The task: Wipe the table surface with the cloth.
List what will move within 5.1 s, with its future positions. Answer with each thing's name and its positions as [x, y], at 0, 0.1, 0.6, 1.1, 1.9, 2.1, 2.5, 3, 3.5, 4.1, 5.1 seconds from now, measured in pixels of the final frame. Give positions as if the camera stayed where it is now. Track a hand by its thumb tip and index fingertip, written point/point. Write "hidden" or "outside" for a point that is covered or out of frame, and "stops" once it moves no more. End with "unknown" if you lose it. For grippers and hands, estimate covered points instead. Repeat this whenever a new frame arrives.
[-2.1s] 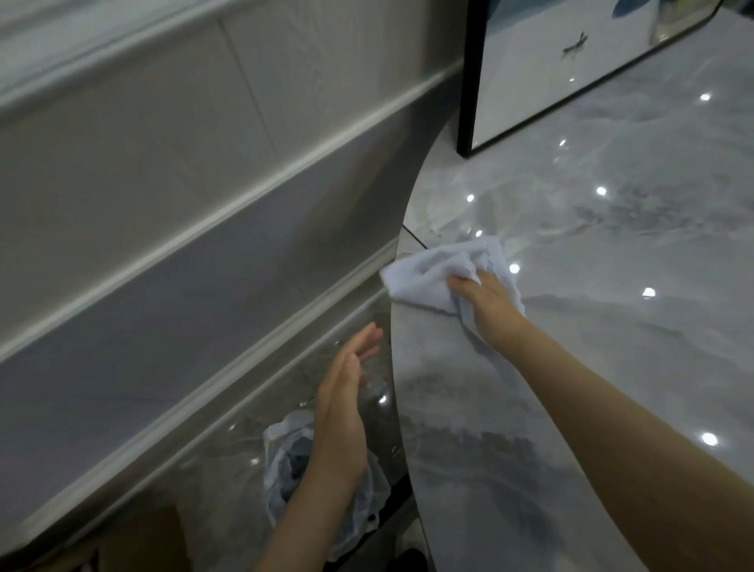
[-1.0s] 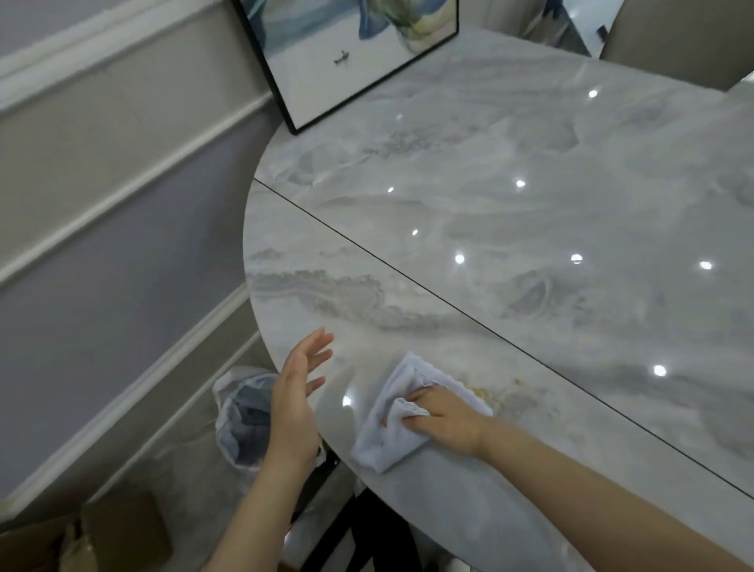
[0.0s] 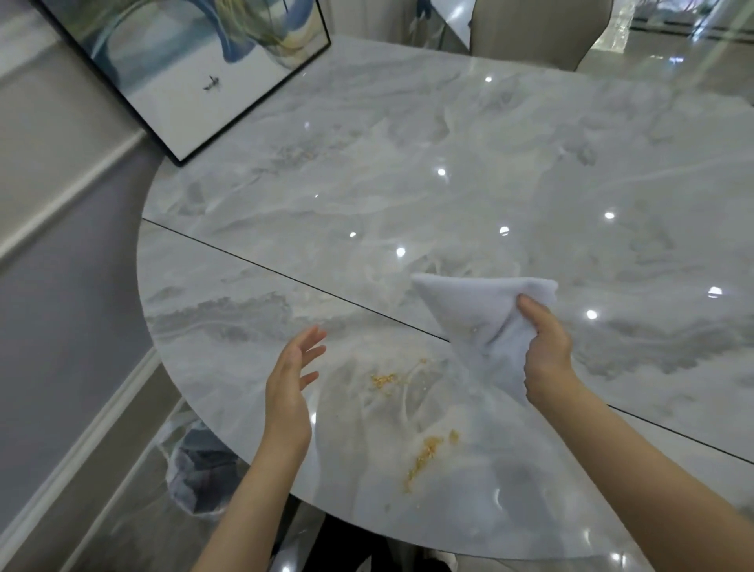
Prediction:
white cloth: [492, 321] [502, 317] [466, 368] [456, 448] [439, 467] [435, 462] [412, 416] [375, 348] [343, 359] [336, 391] [333, 436]
yellow crumbs: [418, 436] [418, 436] [418, 436] [418, 436] [390, 415] [389, 388] [383, 382] [347, 357] [321, 385] [315, 416] [316, 409]
left hand: [294, 342]/[319, 323] [294, 339]/[319, 320] [308, 313]/[331, 302] [335, 296]/[360, 293] [336, 282]/[364, 281] [329, 275]/[358, 276] [295, 263]/[328, 268] [271, 272]/[300, 276] [259, 295]/[289, 298] [217, 303]/[251, 308] [167, 324]/[207, 329]
right hand: [514, 296]/[493, 302] [526, 296]/[510, 294] [460, 373]/[442, 353] [451, 448]/[449, 417] [421, 451]/[449, 435] [418, 441]/[455, 435] [392, 390]/[433, 393] [356, 339]/[374, 316] [331, 356]/[320, 337] [328, 392]/[323, 373] [321, 432]/[340, 404]

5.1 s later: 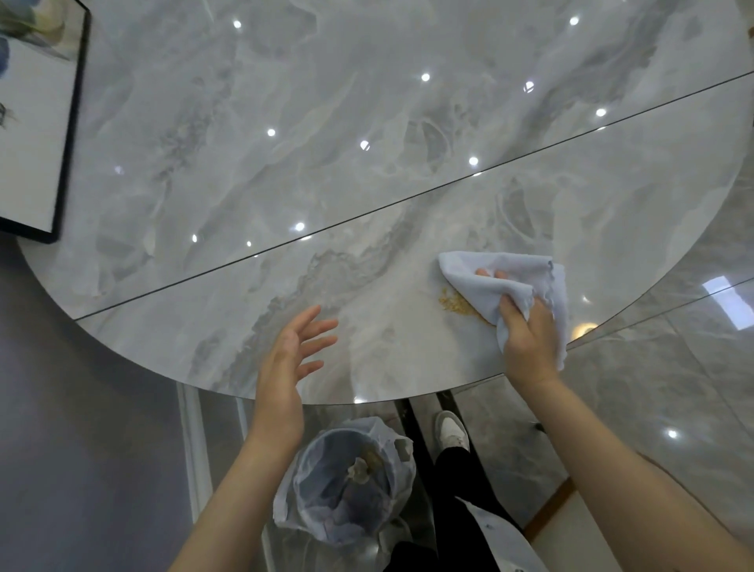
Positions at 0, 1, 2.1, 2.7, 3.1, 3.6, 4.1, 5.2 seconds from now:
white cloth: [512, 289] [392, 274] [204, 523] [302, 515] [324, 506] [327, 495] [333, 487] [352, 475]
yellow crumbs: [457, 303] [368, 290] [314, 341] hidden hidden hidden hidden hidden
left hand: [290, 325]/[323, 306] [170, 372]/[211, 340] outside/[137, 540] outside/[255, 563] [285, 558]/[277, 536] [343, 519]/[323, 495] [345, 509]/[331, 487] [340, 511]/[328, 500]
right hand: [504, 292]/[485, 269] [389, 264]/[383, 256] [215, 476]/[187, 497] [304, 484]/[287, 504] [317, 478]/[318, 495] [327, 477]/[330, 493] [340, 467]/[339, 481] [349, 459]/[349, 464]

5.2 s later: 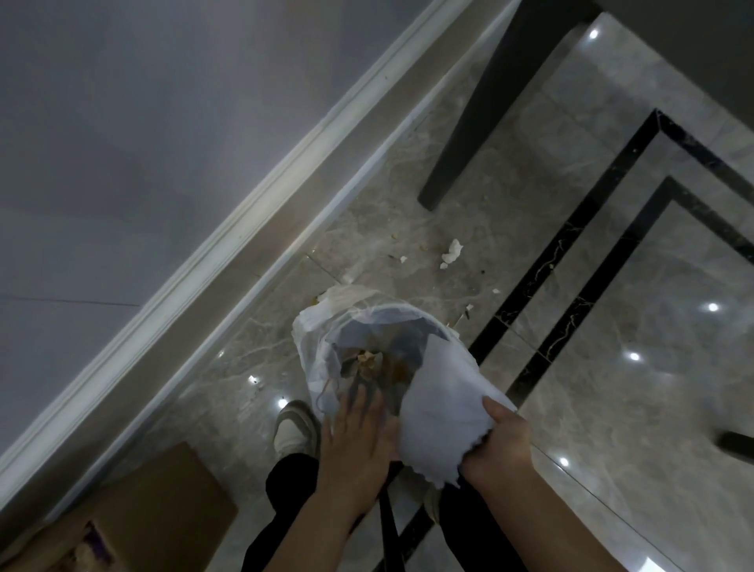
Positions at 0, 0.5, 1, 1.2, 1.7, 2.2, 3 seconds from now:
white cloth: [448, 407] [443, 404] [436, 406] [445, 398] [445, 399] [437, 392] [479, 376]
trash bin with white liner: [375, 362] [375, 362] [375, 362] [375, 362] [368, 371] [369, 372] [353, 336]
left hand: [390, 415]/[379, 381] [446, 434]/[437, 373] [405, 394]/[385, 357] [437, 418]/[428, 364] [330, 411]/[320, 408] [335, 416]/[328, 409] [280, 394]/[291, 395]
right hand: [473, 393]/[450, 388] [467, 389]/[443, 389] [462, 390]/[433, 388] [469, 387]/[434, 390] [476, 394]/[453, 389] [465, 387]/[446, 387] [528, 370]/[489, 358]

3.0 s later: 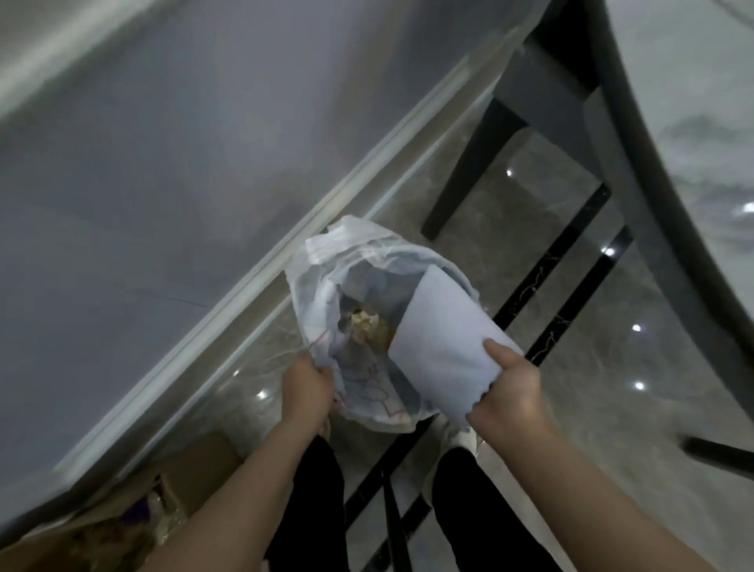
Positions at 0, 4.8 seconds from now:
white cloth: [448, 344] outside
trash bin with white liner: [371, 324] [662, 368]
left hand: [321, 362]/[327, 365] [500, 346]/[498, 345]
right hand: [474, 339]/[455, 335] outside

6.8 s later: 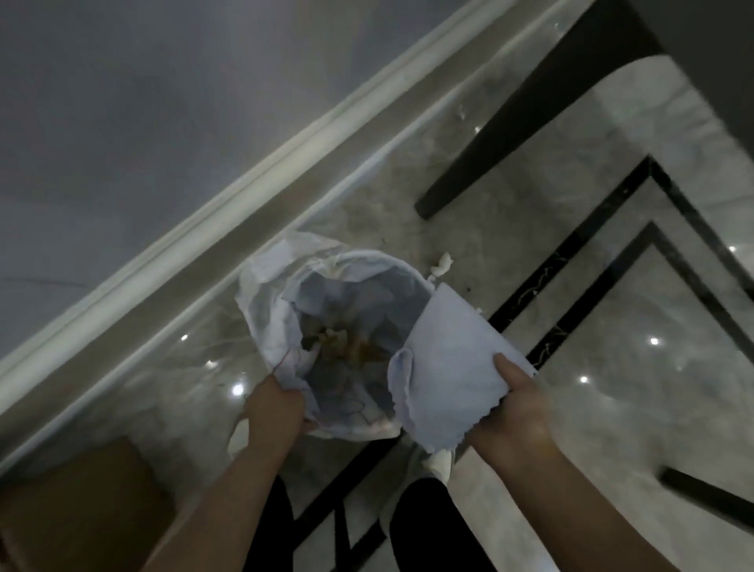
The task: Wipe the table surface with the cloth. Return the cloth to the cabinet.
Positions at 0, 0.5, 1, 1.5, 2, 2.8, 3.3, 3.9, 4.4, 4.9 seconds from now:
white cloth: hidden [399, 352] [433, 372] [499, 414] hidden hidden hidden hidden hidden hidden
trash bin with white liner: [342, 339] [317, 337] [249, 429] [249, 429] [249, 429] hidden hidden hidden hidden hidden
left hand: [292, 393]/[291, 383] [294, 385]/[258, 388] [367, 352]/[328, 297] [374, 202]/[369, 261] unknown

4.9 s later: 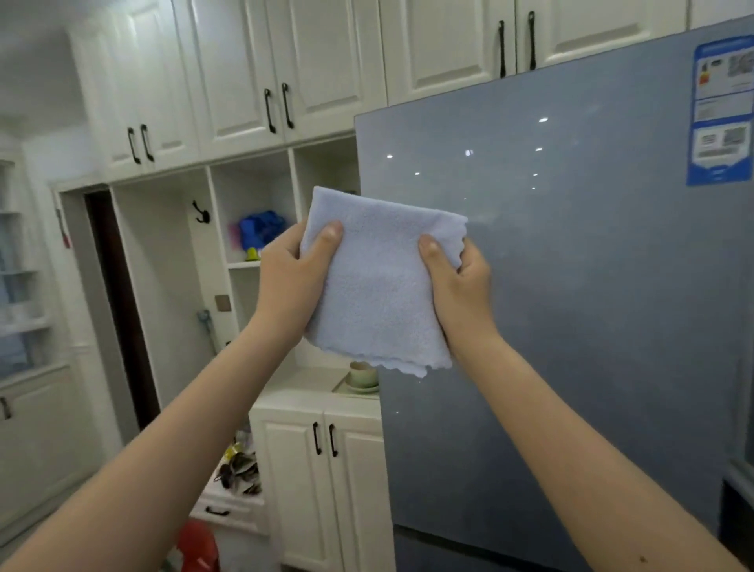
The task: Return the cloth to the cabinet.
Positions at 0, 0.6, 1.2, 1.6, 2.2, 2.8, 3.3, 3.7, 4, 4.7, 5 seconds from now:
white cloth: [379, 281] [309, 296] [312, 276] [293, 293] [278, 294] [320, 282] [313, 305] [287, 329] [286, 346] [288, 377] [291, 386]
left hand: [334, 221]/[334, 248] [271, 252]/[267, 274] [286, 242]/[285, 257] [264, 265]/[266, 275] [261, 267]/[263, 275] [320, 256]/[316, 263] [304, 283]/[299, 293] [276, 313]/[275, 321] [277, 330]/[272, 339] [276, 368]/[279, 369] [283, 386]/[284, 390]
right hand: [424, 234]/[421, 241] [341, 259]/[340, 266] [336, 250]/[333, 255] [313, 267]/[308, 269] [299, 286]/[294, 292] [340, 284]/[337, 284] [331, 298]/[330, 298] [305, 318]/[303, 321] [305, 337]/[305, 337] [304, 374]/[305, 371] [289, 394]/[294, 389]

